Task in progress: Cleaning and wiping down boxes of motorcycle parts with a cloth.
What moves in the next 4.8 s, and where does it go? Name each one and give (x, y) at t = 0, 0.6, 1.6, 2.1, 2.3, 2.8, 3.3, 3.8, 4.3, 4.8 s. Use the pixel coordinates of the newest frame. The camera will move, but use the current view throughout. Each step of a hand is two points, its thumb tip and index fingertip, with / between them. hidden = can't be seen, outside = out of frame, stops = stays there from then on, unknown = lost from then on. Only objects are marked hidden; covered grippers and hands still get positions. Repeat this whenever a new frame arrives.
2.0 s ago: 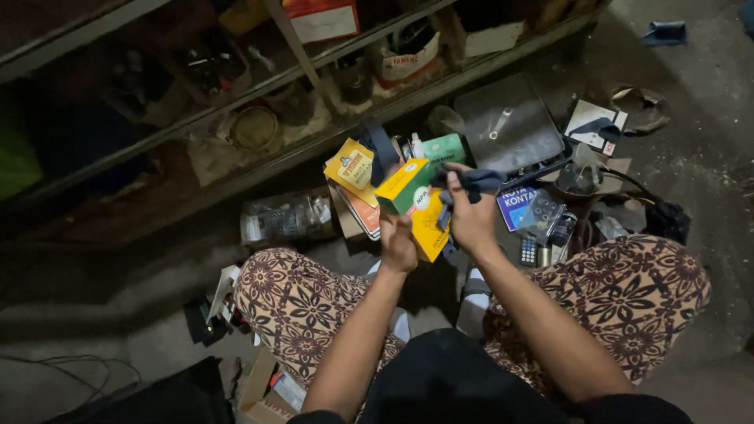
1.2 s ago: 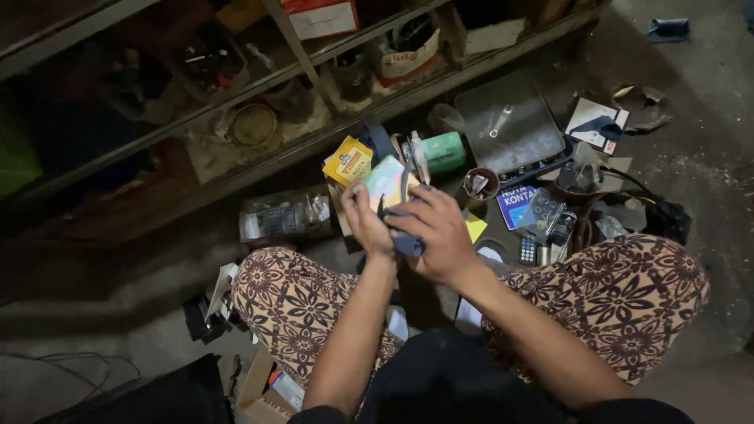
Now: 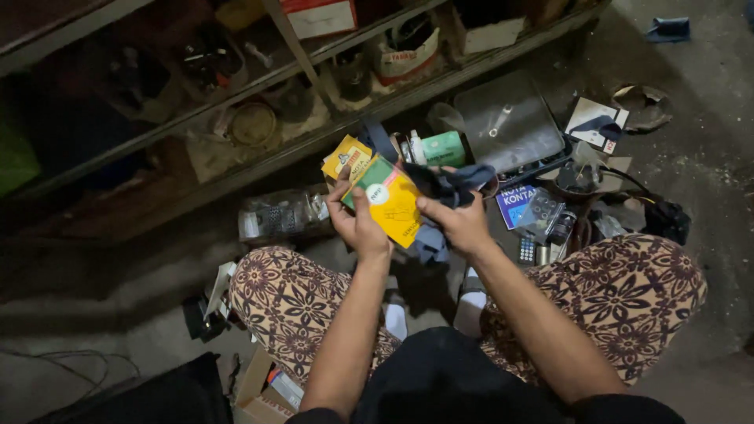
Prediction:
yellow and green parts box: (388, 201) (401, 218) (413, 214) (424, 232) (429, 241) (391, 206) (382, 209) (386, 199) (400, 210) (431, 243)
dark blue cloth: (449, 191) (444, 212) (488, 189) (428, 188) (446, 189) (427, 207) (421, 227) (462, 210) (465, 193) (455, 173)
left hand: (362, 189)/(351, 186) (382, 192)/(391, 165) (378, 193)/(397, 164) (401, 201)/(407, 187) (428, 218)/(423, 197) (358, 199)/(355, 189) (352, 199)/(385, 185) (339, 194)/(368, 173) (351, 194)/(387, 177) (415, 214)/(429, 189)
right hand: (422, 201)/(430, 177) (420, 221)/(415, 182) (504, 176)/(497, 163) (415, 199)/(416, 175) (437, 185)/(440, 168) (414, 221)/(420, 199) (418, 238)/(416, 231) (506, 190)/(476, 176) (476, 186)/(467, 177) (456, 174)/(452, 166)

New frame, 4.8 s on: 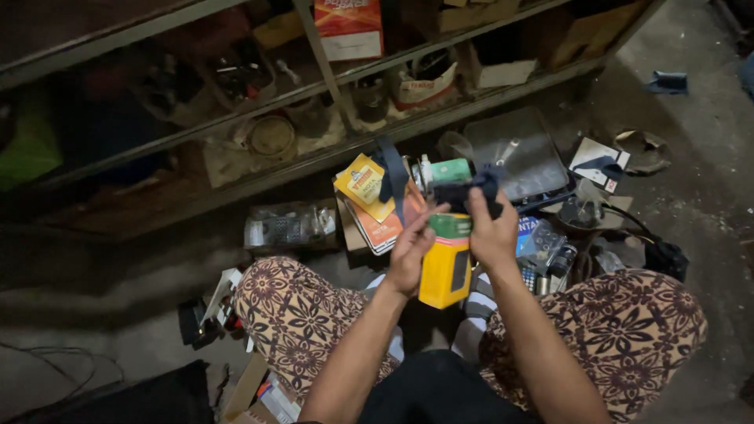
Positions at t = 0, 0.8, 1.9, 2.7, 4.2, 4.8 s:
yellow and green parts box: (447, 259) (402, 214) (420, 231) (419, 233) (434, 252) (432, 250)
dark blue cloth: (474, 193) (432, 239) (451, 217) (458, 224) (455, 239) (445, 235)
left hand: (434, 230)/(447, 206) (386, 205)/(368, 176) (421, 226)/(416, 193) (413, 236)/(419, 191) (421, 229)/(449, 229) (411, 220)/(424, 202)
right hand: (475, 194)/(471, 187) (427, 261)/(423, 236) (444, 232)/(438, 223) (448, 226)/(447, 215) (438, 261)/(434, 227) (433, 253)/(433, 229)

